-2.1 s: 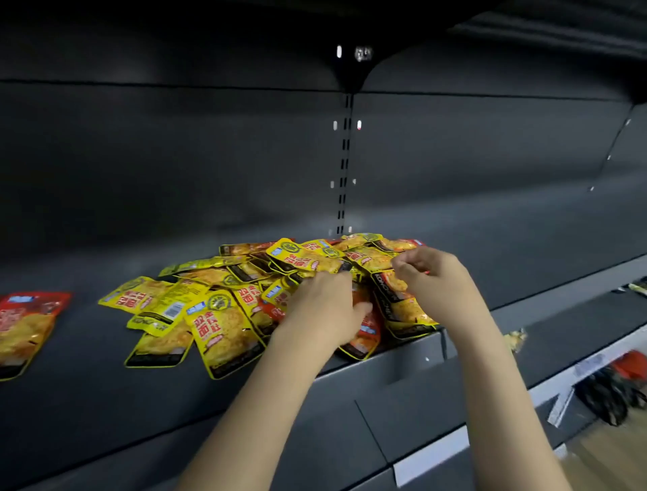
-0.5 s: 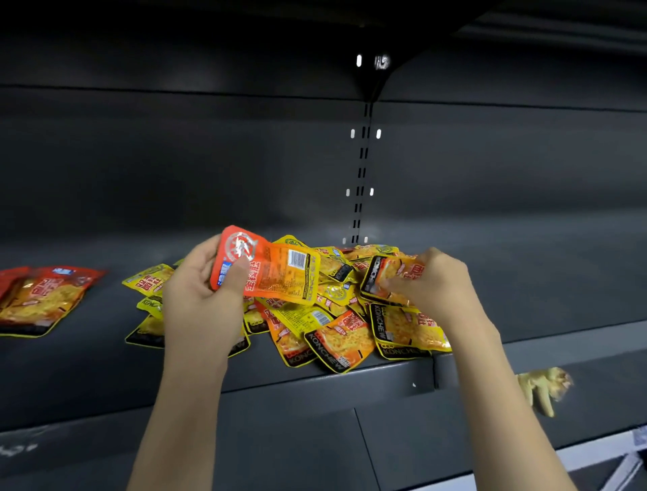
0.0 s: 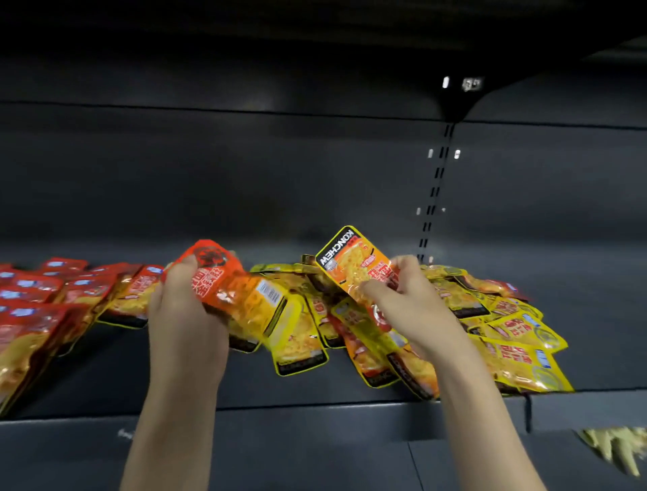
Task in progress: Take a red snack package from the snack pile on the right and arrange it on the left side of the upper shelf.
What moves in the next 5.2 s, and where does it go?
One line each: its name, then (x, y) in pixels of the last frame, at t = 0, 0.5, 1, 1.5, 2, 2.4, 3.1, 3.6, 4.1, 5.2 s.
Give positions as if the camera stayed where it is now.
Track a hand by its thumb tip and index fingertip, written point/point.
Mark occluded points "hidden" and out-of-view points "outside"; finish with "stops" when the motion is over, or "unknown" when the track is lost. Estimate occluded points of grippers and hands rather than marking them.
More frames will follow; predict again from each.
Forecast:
red snack package: (239, 297) (110, 309) (66, 264) (90, 259) (107, 284) (142, 312) (154, 327) (152, 329) (144, 297) (144, 297)
red snack package: (362, 271) (239, 258) (140, 248) (131, 299) (149, 308) (162, 304) (154, 290) (154, 290) hidden hidden
red snack package: (417, 370) (417, 370) (417, 370) (417, 370) (417, 370) (417, 370) (417, 370) (417, 370) (417, 370) (432, 363)
right hand: (356, 280)/(374, 273) (238, 275)/(246, 259) (160, 256)/(167, 219) (150, 273)/(145, 263) (145, 280)/(150, 271) (168, 277)/(159, 274) (186, 260)/(184, 262) (196, 257)/(188, 258) (256, 244)/(253, 242) (495, 319)/(490, 313)

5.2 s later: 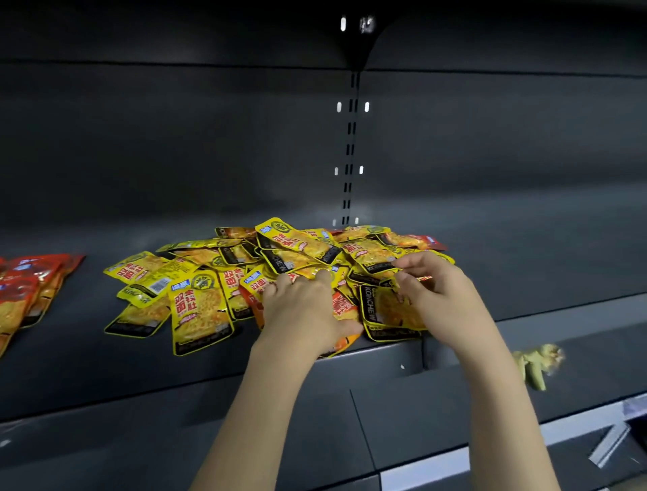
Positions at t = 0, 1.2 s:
red snack package: (342, 320) (252, 218)
left hand: (361, 320)/(326, 276) (249, 224)/(227, 215)
right hand: (397, 270)/(391, 264) (409, 243)/(385, 220)

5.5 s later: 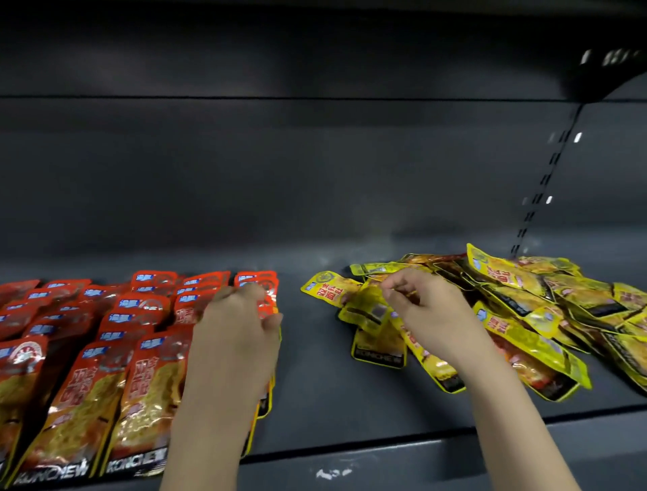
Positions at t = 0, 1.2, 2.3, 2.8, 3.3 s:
red snack package: (534, 368) (546, 369) (561, 308) (521, 302) (447, 278)
red snack package: hidden hidden hidden (493, 240) (515, 255)
left hand: (275, 306)/(264, 290) (513, 349)/(466, 287) (497, 282)/(504, 270) (476, 275)/(473, 264) (415, 251)/(404, 254)
right hand: (386, 287)/(378, 291) (606, 316)/(610, 316) (505, 262)/(493, 248) (524, 231)/(506, 227) (532, 220)/(540, 238)

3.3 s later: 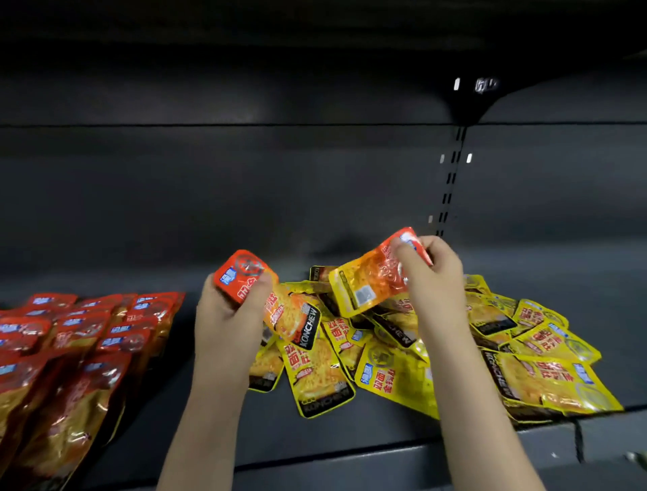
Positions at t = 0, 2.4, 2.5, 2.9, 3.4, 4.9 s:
red snack package: (268, 299) hidden (2, 336) (124, 262) (212, 302) (192, 315)
red snack package: (376, 273) (71, 424) (74, 422) (75, 411) stops
right hand: (396, 239)/(401, 256) (70, 373)/(91, 359) (71, 368)/(98, 355) (198, 293)/(203, 288) (232, 291)/(240, 287) (271, 298)/(279, 292)

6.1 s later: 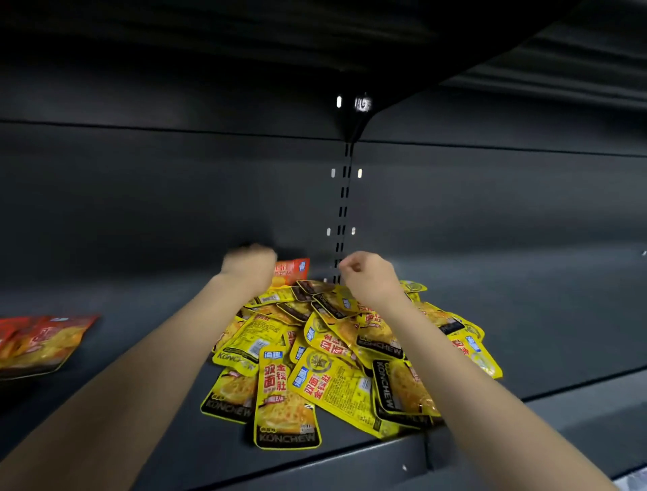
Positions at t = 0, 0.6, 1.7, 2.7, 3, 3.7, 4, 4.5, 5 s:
red snack package: (285, 271) (231, 245) (173, 299) (34, 319) (23, 312) outside outside outside outside
red snack package: hidden hidden (302, 245) (124, 342) (138, 346) (87, 272) (67, 311) (64, 348) (57, 353)
left hand: (264, 269)/(265, 266) (214, 249)/(207, 255) (162, 297)/(170, 306) outside/(8, 335) outside outside outside outside outside
right hand: (348, 263)/(337, 268) (330, 265)/(313, 263) (311, 223)/(317, 218) (132, 341)/(120, 299) (132, 373)/(142, 300) (71, 241)/(98, 216) (52, 281)/(69, 278) (53, 315)/(82, 321) (47, 320)/(74, 333)

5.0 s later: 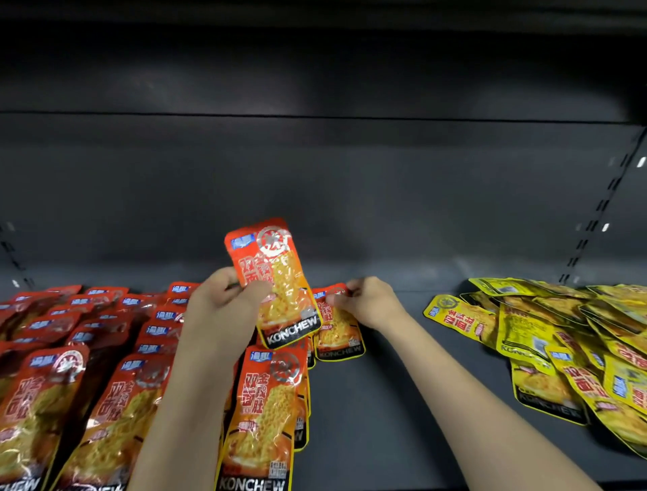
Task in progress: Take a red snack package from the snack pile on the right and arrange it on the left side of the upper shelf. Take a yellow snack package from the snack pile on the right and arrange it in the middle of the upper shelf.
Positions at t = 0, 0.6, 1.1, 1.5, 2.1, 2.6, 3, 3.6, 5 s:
red snack package: (273, 283) (338, 320) (341, 330) (326, 324) (326, 324) (326, 324) (326, 324) (326, 324) hidden
yellow snack package: (502, 286) (502, 286) (502, 286) (502, 286) (502, 286) (485, 284) (472, 283) (549, 269) (345, 327)
yellow snack package: (622, 307) (622, 307) (622, 307) (622, 307) (622, 307) (622, 307) (622, 307) (605, 305) (417, 307)
left hand: (269, 277)/(270, 283) (335, 310)/(322, 305) (323, 318)/(314, 303) (458, 314)/(428, 288) (561, 327)/(534, 294) (588, 268)/(562, 264) (584, 297)/(554, 271) (630, 294)/(564, 256) (347, 329)/(350, 326)
right hand: (326, 294)/(346, 307) (415, 274)/(410, 282) (469, 294)/(464, 300) (534, 291)/(526, 295) outside outside outside outside/(639, 290) (416, 279)/(416, 294)

